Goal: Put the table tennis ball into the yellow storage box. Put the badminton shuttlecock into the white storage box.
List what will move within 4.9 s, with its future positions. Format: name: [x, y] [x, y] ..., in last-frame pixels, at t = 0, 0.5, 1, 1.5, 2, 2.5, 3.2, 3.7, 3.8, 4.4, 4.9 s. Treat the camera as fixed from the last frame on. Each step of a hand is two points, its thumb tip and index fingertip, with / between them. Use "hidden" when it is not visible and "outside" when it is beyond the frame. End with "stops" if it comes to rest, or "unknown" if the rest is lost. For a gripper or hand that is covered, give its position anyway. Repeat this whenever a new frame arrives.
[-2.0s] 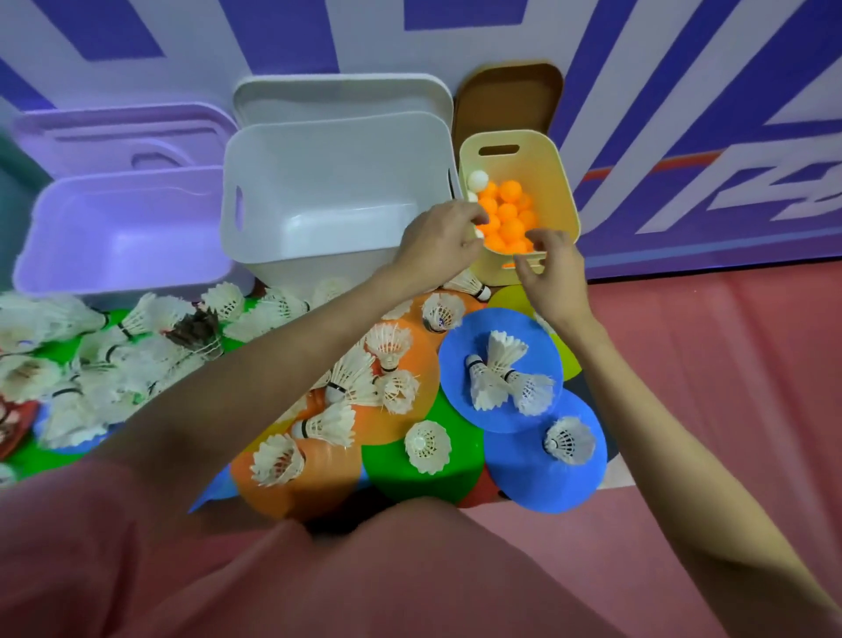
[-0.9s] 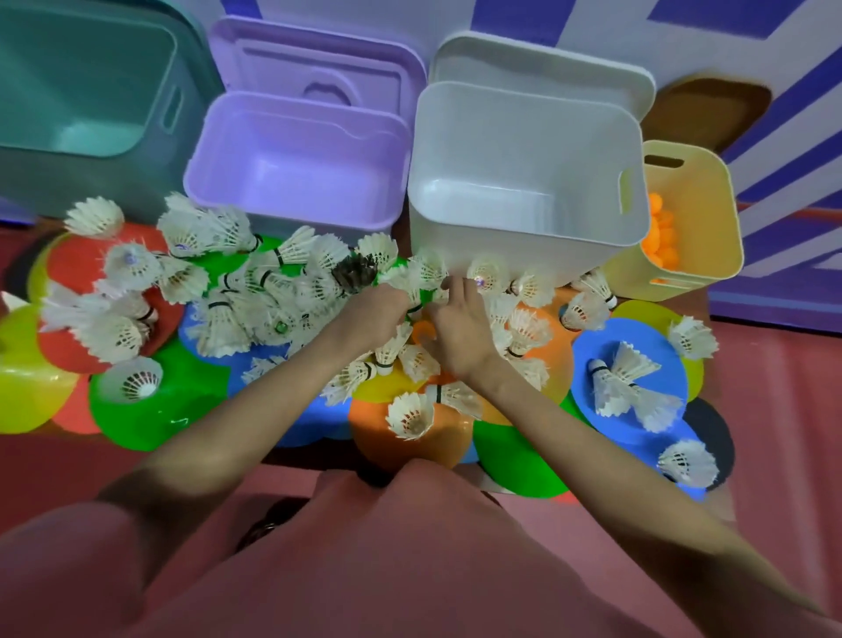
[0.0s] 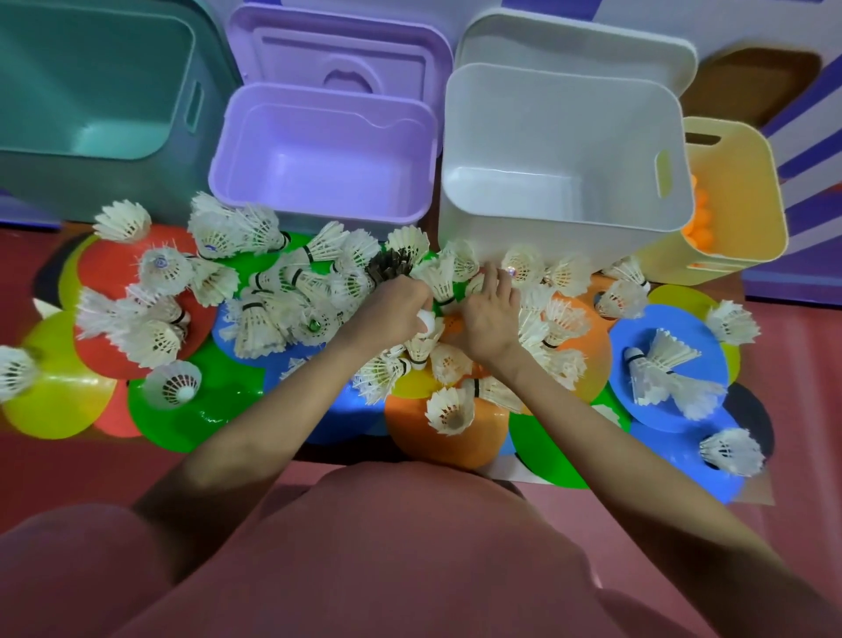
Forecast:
white table tennis ball: [425, 321] [506, 263] [730, 200] [722, 229] hidden hidden hidden hidden hidden hidden hidden
orange table tennis ball: hidden [586, 284] [739, 238] [720, 242] stops
white table tennis ball: hidden hidden hidden hidden hidden [461, 279] [453, 284] [593, 263] [645, 240] [711, 249] [711, 249]
white table tennis ball: hidden hidden hidden hidden hidden hidden hidden [669, 265] [718, 247] [732, 226] [732, 226]
left hand: [422, 324]/[424, 305] [510, 275]/[512, 250] [742, 208]/[741, 184] [685, 215]/[686, 201] [496, 292]/[481, 284] [487, 284]/[475, 265] [472, 291]/[464, 268] [617, 280]/[623, 252] [673, 257]/[682, 230] [713, 243]/[724, 230] [588, 355]/[597, 337]
right hand: [441, 318]/[445, 310] [593, 295]/[613, 278] [775, 244]/[800, 234] [728, 247]/[735, 230] [573, 311]/[568, 291] [526, 306]/[516, 284] [504, 301]/[503, 295] [688, 274]/[704, 257] [738, 254]/[756, 238] [737, 281]/[746, 264] [620, 408]/[622, 387]

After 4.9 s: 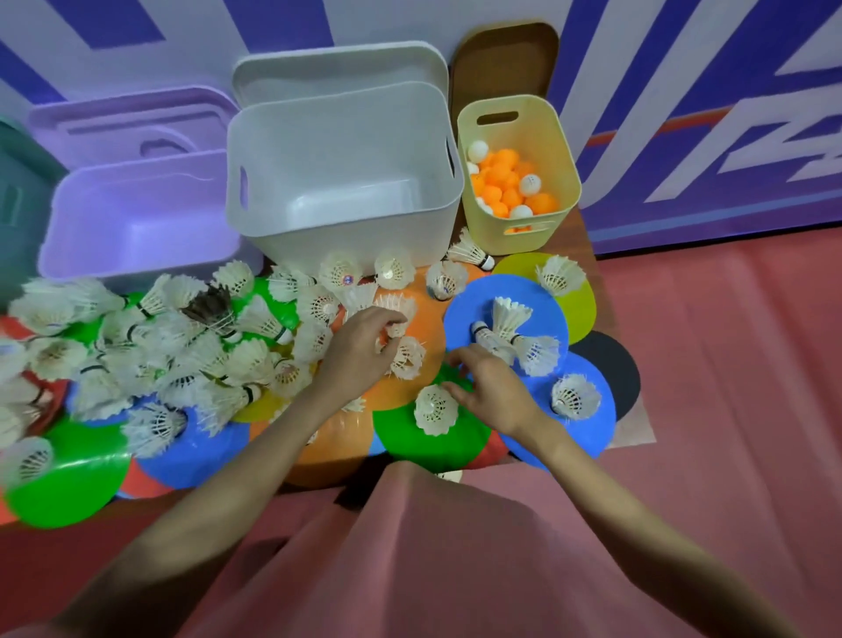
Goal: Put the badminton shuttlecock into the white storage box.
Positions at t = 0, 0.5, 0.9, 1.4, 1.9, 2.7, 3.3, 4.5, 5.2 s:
white feather shuttlecock: [407, 357] [409, 357] [414, 350] [424, 367] [445, 370] [451, 353] [414, 339] [313, 259] [316, 158]
white feather shuttlecock: [435, 409] [438, 413] [466, 374] [448, 366] [461, 364] [467, 348] [429, 330] [335, 248] [332, 156]
white feather shuttlecock: [575, 396] [575, 396] [575, 396] [575, 396] [562, 392] [486, 339] [444, 320] [364, 236] [350, 156]
white feather shuttlecock: [535, 354] [535, 354] [535, 354] [535, 354] [535, 354] [531, 320] [459, 310] [393, 225] [367, 155]
left hand: [397, 338]/[404, 319] [402, 383]/[404, 334] [408, 372]/[408, 330] [442, 398]/[439, 340] [461, 389]/[454, 340] [465, 375]/[458, 323] [425, 356]/[414, 309] [340, 280]/[323, 224] [325, 182]/[319, 148]
right hand: [443, 382]/[447, 361] [453, 396]/[450, 392] [491, 364]/[488, 369] [474, 356]/[472, 360] [546, 382]/[553, 366] [551, 344]/[549, 349] [507, 321]/[506, 312] [403, 208]/[396, 208] [373, 144]/[376, 137]

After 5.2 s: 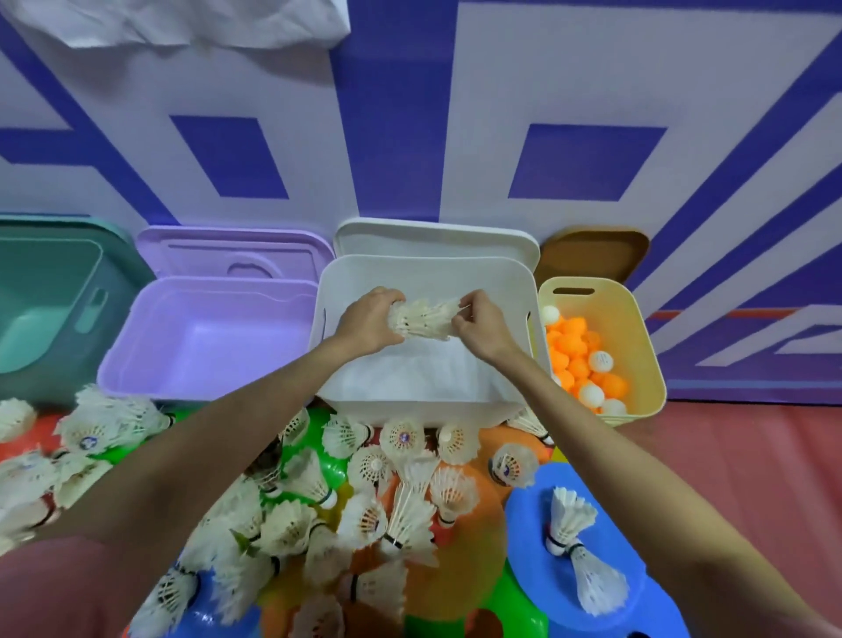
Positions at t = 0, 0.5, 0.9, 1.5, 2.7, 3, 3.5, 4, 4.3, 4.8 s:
white feather shuttlecock: [401, 318] [402, 326] [398, 326] [377, 333] stops
white feather shuttlecock: [417, 318] [414, 326] [409, 325] [397, 333] stops
white feather shuttlecock: [433, 318] [426, 325] [420, 323] [411, 332] stops
white feather shuttlecock: [447, 317] [437, 325] [430, 321] [427, 333] stops
white feather shuttlecock: [362, 521] [362, 521] [362, 521] [362, 521] [366, 516] [364, 528] [376, 532] [319, 534] [297, 564] [287, 581]
white feather shuttlecock: [453, 493] [453, 493] [453, 493] [453, 493] [463, 503] [447, 486] [390, 503] [330, 506] [311, 536] [309, 550]
white feather shuttlecock: [378, 587] [378, 587] [378, 587] [378, 587] [378, 587] [378, 587] [378, 587] [378, 587] [377, 589] [381, 562]
left hand: [403, 339]/[403, 304] [383, 333]/[390, 314] [376, 332]/[384, 310] [400, 339]/[404, 305] [381, 539]/[376, 487] [384, 557]/[360, 480] [402, 569]/[368, 478] [342, 559]/[316, 507] [319, 595]/[298, 540] [307, 610]/[288, 547]
right hand: [461, 317]/[463, 308] [451, 324]/[447, 319] [441, 324]/[439, 316] [437, 346]/[429, 320] [486, 522]/[483, 529] [470, 525]/[467, 513] [421, 545]/[406, 542] [409, 564]/[408, 556] [391, 596]/[406, 602] [416, 589]/[413, 597]

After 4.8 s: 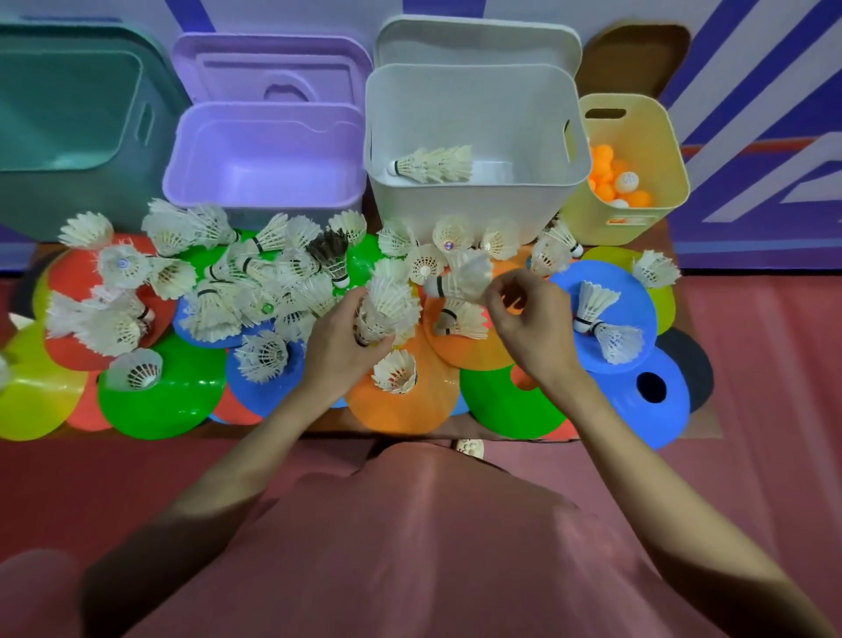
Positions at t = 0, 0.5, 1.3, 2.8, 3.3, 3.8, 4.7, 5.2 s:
white feather shuttlecock: [374, 324] [363, 318] [350, 325] [510, 106] [495, 139] [487, 147] [476, 156] [476, 156]
white feather shuttlecock: [389, 301] [375, 300] [362, 303] [523, 103] [505, 134] [498, 144] [490, 154] [490, 154]
white feather shuttlecock: [462, 279] [394, 283] [376, 283] [534, 102] [512, 135] [506, 146] [504, 152] [504, 152]
white feather shuttlecock: [395, 371] [395, 371] [404, 350] [549, 98] [531, 122] [516, 142] [517, 151] [517, 151]
white feather shuttlecock: [453, 235] [453, 235] [453, 235] [453, 235] [453, 235] [453, 235] [453, 234] [447, 218]
white feather shuttlecock: [550, 255] [550, 255] [550, 255] [550, 255] [550, 255] [550, 255] [544, 257] [554, 232]
left hand: [396, 335]/[374, 294] [390, 327]/[369, 290] [376, 335]/[352, 300] [505, 142]/[510, 117] [497, 161]/[490, 149] [482, 154]/[484, 130] [427, 249]/[442, 230] [410, 253]/[435, 234]
right hand: [493, 292]/[490, 299] [411, 299]/[412, 286] [420, 364]/[407, 362] [561, 104]/[552, 103] [544, 125]/[533, 126] [517, 156]/[519, 146] [548, 286]/[551, 276] [562, 254]/[552, 251]

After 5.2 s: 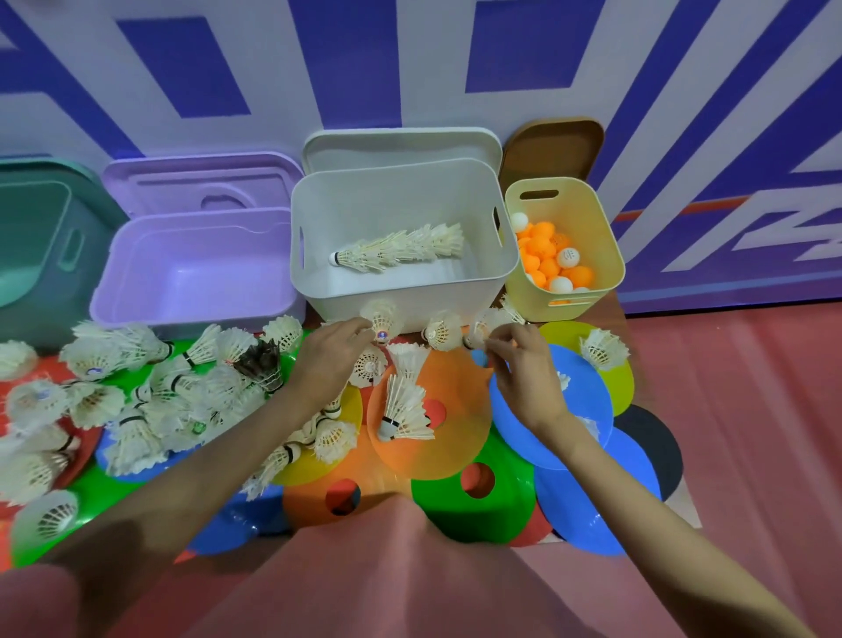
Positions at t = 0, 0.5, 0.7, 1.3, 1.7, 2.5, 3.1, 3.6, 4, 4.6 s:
white feather shuttlecock: [380, 320] [394, 342] [392, 336] [378, 351] [339, 360] [351, 373] [330, 374] [324, 370] [329, 337] [376, 249]
white feather shuttlecock: [488, 329] [412, 314] [410, 323] [391, 338] [347, 345] [367, 357] [341, 350] [337, 348] [350, 319] [393, 244]
white feather shuttlecock: [408, 360] [408, 360] [408, 360] [408, 360] [408, 360] [387, 328] [355, 328] [354, 325] [372, 298] [408, 240]
white feather shuttlecock: [401, 399] [401, 399] [401, 399] [401, 399] [401, 399] [401, 399] [395, 400] [426, 344] [394, 282] [423, 235]
left hand: [342, 361]/[366, 341] [393, 358]/[378, 344] [391, 356]/[375, 341] [390, 374]/[361, 310] [356, 379]/[337, 349] [374, 385]/[352, 348] [351, 388]/[324, 354] [345, 384]/[320, 346] [355, 353]/[335, 310] [381, 270]/[371, 240]
right hand: [496, 354]/[486, 350] [423, 339]/[416, 335] [417, 341]/[411, 341] [398, 359]/[386, 341] [423, 356]/[414, 332] [404, 351]/[400, 352] [405, 388]/[402, 372] [446, 344]/[439, 333] [418, 291]/[412, 281] [440, 229]/[447, 243]

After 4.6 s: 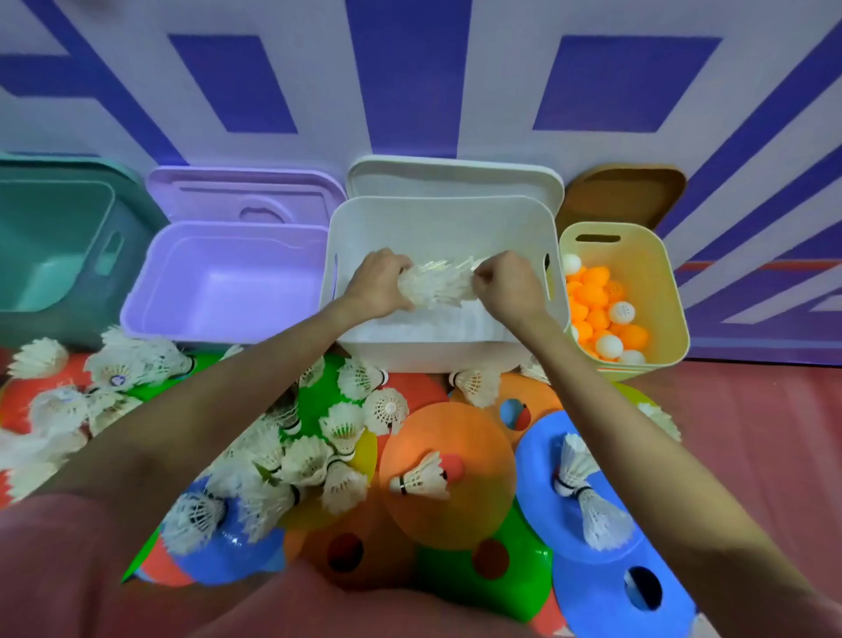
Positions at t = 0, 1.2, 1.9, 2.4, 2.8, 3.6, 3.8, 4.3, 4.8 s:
white feather shuttlecock: [412, 287] [386, 311] stops
white feather shuttlecock: [430, 284] [405, 310] stops
white feather shuttlecock: [447, 281] [423, 310] stops
white feather shuttlecock: [464, 279] [438, 310] stops
white feather shuttlecock: [342, 428] [342, 428] [341, 426] [354, 421] [347, 441] [357, 465] [356, 465] [381, 463] [391, 429]
white feather shuttlecock: [385, 410] [385, 410] [383, 410] [396, 401] [375, 420] [376, 447] [375, 447] [398, 445] [407, 412]
white feather shuttlecock: [422, 478] [422, 478] [422, 478] [422, 478] [422, 478] [421, 474] [430, 452] [414, 437] [424, 398]
left hand: [415, 311]/[408, 276] [400, 286]/[400, 268] [361, 442]/[327, 397] [360, 440]/[341, 402] [368, 462]/[354, 416] [379, 486]/[368, 440] [379, 488]/[364, 438] [406, 482]/[400, 444] [418, 449]/[401, 407]
right hand: [484, 278]/[490, 296] [440, 307]/[438, 283] [403, 430]/[400, 407] [417, 410]/[420, 395] [396, 423]/[391, 418] [428, 479]/[447, 458] [447, 457]/[457, 435] [413, 478]/[405, 455] [481, 390]/[489, 382]

